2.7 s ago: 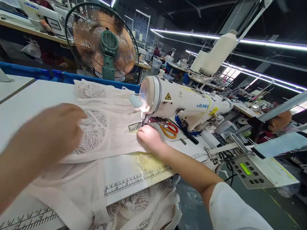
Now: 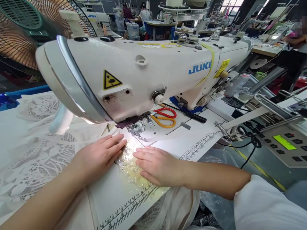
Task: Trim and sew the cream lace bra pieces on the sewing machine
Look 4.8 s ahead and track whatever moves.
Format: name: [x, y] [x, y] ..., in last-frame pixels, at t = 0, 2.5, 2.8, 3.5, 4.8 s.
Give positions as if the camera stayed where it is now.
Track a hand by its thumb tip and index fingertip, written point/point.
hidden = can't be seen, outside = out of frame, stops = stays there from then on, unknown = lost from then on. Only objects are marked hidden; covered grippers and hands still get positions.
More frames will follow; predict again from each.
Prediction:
cream lace bra piece: [53, 176] [70, 175] [47, 179] [50, 177] [49, 177]
left hand: [121, 151]/[126, 142] [115, 129]/[115, 135] [121, 162]/[131, 149] [128, 156]/[129, 147] [132, 149]/[129, 142]

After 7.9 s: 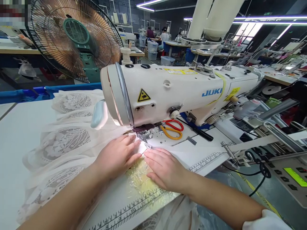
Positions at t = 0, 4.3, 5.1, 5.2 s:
cream lace bra piece: [71, 158] hidden [69, 123] [69, 123]
cream lace bra piece: hidden [112, 148] [61, 178] [60, 178]
left hand: [140, 153]/[140, 143] [131, 168]/[141, 150] [137, 150]/[135, 144] [137, 149]/[136, 143]
right hand: [147, 175]/[143, 162] [155, 183]/[150, 174] [146, 185]/[143, 170] [145, 186]/[143, 170]

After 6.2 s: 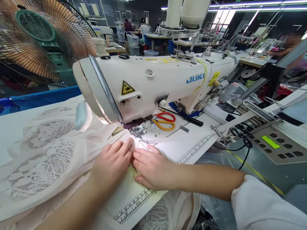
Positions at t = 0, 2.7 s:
cream lace bra piece: [58, 185] [82, 193]
right hand: [133, 181]/[131, 163] [133, 158]/[134, 159]

